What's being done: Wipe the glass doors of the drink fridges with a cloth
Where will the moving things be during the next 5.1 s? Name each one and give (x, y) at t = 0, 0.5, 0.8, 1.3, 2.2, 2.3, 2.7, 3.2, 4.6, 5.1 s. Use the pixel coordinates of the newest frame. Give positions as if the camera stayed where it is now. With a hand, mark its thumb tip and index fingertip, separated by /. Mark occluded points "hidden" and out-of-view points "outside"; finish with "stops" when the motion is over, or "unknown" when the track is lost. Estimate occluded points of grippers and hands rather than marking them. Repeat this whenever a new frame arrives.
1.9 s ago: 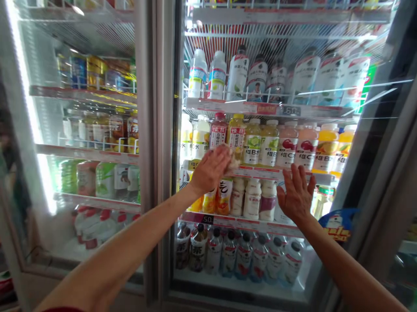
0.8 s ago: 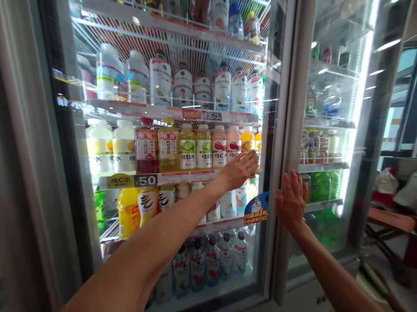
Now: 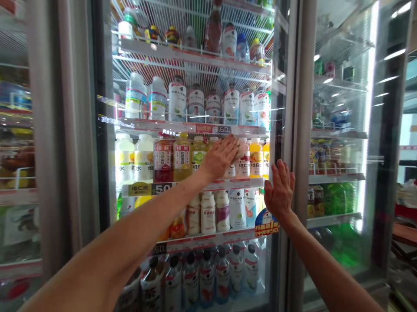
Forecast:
small beige cloth: (233, 152) (199, 166) (187, 175) (149, 178) (155, 243) (157, 255) (171, 222) (211, 214) (262, 171) (246, 174)
left hand: (234, 165)/(242, 156) (191, 163)/(201, 153) (177, 169)/(188, 160) (143, 194)/(152, 183) (142, 247)/(156, 242) (146, 252)/(160, 248) (163, 233)/(175, 226) (202, 224)/(213, 214) (263, 188)/(270, 182) (241, 173)/(249, 167)
right hand: (266, 182)/(273, 165) (238, 167)/(242, 149) (219, 161)/(221, 143) (206, 168)/(206, 151) (188, 222)/(179, 208) (190, 222)/(180, 208) (209, 219)/(203, 205) (230, 221)/(229, 205) (281, 210)/(287, 194) (265, 186)/(270, 169)

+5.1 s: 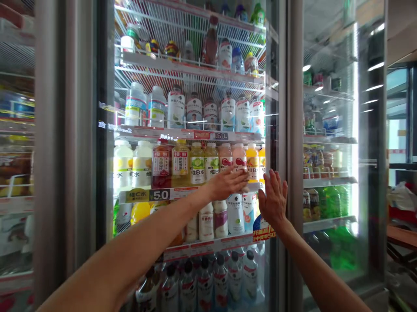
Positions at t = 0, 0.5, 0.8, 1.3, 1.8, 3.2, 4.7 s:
small beige cloth: (242, 179) (190, 135) (183, 145) (114, 130) (178, 133) (260, 164) (172, 209)
left hand: (238, 178)/(246, 172) (191, 149)/(194, 136) (172, 153)/(179, 140) (132, 148)/(130, 130) (167, 138)/(173, 126) (258, 169)/(265, 164) (157, 208)/(171, 201)
right hand: (261, 190)/(266, 173) (243, 179)/(247, 162) (227, 178)/(231, 160) (211, 175)/(214, 157) (221, 166)/(225, 148) (281, 157)/(289, 140) (199, 184)/(198, 165)

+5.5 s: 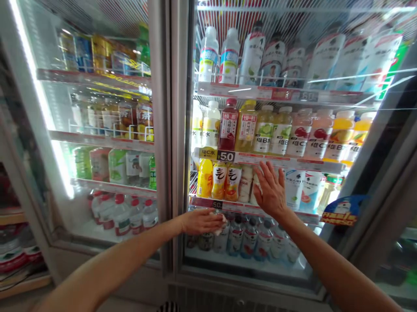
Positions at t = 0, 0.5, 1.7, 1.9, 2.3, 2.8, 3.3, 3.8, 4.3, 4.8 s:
small beige cloth: (220, 224) (238, 176) (308, 222) (317, 214) (331, 198) (347, 203) (371, 160) (356, 138) (297, 100) (212, 85)
left hand: (212, 218)/(223, 217) (229, 191)/(239, 184) (299, 224)/(312, 221) (307, 227)/(321, 223) (320, 217)/(335, 212) (342, 202)/(356, 199) (361, 173)/(371, 165) (348, 148)/(360, 139) (285, 111)/(296, 96) (218, 103)/(216, 83)
right hand: (256, 184)/(257, 167) (260, 200)/(262, 184) (333, 231)/(343, 215) (341, 236)/(351, 219) (351, 238)/(363, 221) (365, 231)/(380, 215) (368, 210)/(387, 194) (359, 196)/(379, 179) (327, 173)/(345, 154) (300, 162)/(315, 143)

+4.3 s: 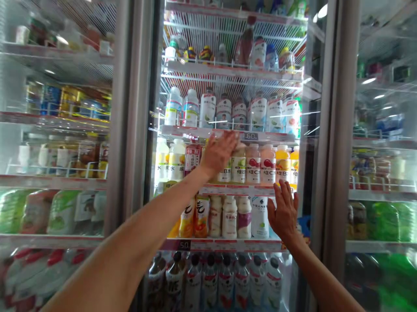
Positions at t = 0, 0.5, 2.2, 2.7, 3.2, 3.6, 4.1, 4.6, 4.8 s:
small beige cloth: (235, 143) (167, 133) hidden (228, 138) (244, 133) (222, 131) (203, 172) (270, 181) (203, 243)
left hand: (228, 151)/(234, 140) (173, 146)/(171, 131) (168, 181)/(160, 163) stops
right hand: (270, 200)/(276, 184) (248, 192)/(252, 176) unknown

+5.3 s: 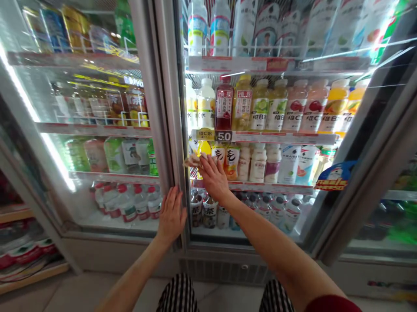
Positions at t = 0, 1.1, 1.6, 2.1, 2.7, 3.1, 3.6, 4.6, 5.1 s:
small beige cloth: (194, 161) (257, 171) (268, 191) (343, 170) (306, 166) (299, 145) (324, 144) (240, 147) (257, 135)
left hand: (184, 209)/(183, 193) (226, 210)/(231, 195) (243, 203)/(248, 188) (242, 191)/(247, 176) (247, 187)/(250, 171) (246, 188)/(250, 172) (235, 166)/(234, 149) (214, 156)/(207, 139) (211, 159)/(208, 143)
right hand: (202, 187)/(195, 178) (255, 194)/(251, 187) (270, 197)/(266, 189) (320, 175)/(338, 165) (306, 173)/(321, 159) (299, 161)/(302, 147) (305, 158)/(313, 143) (261, 153)/(258, 138) (267, 147)/(264, 133)

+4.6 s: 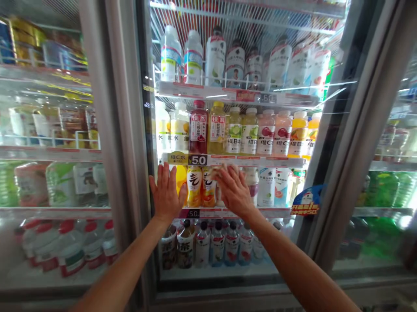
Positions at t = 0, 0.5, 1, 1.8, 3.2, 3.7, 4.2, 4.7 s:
small beige cloth: (214, 174) (231, 162) (254, 160) (296, 156) (251, 210) (223, 217) (243, 217) (236, 209)
left hand: (185, 184)/(175, 167) (183, 188)/(176, 171) (182, 187)/(177, 171) (183, 187)/(177, 171) (192, 217)/(186, 202) (186, 233)/(188, 216) (176, 241)/(175, 222) (181, 234)/(178, 215)

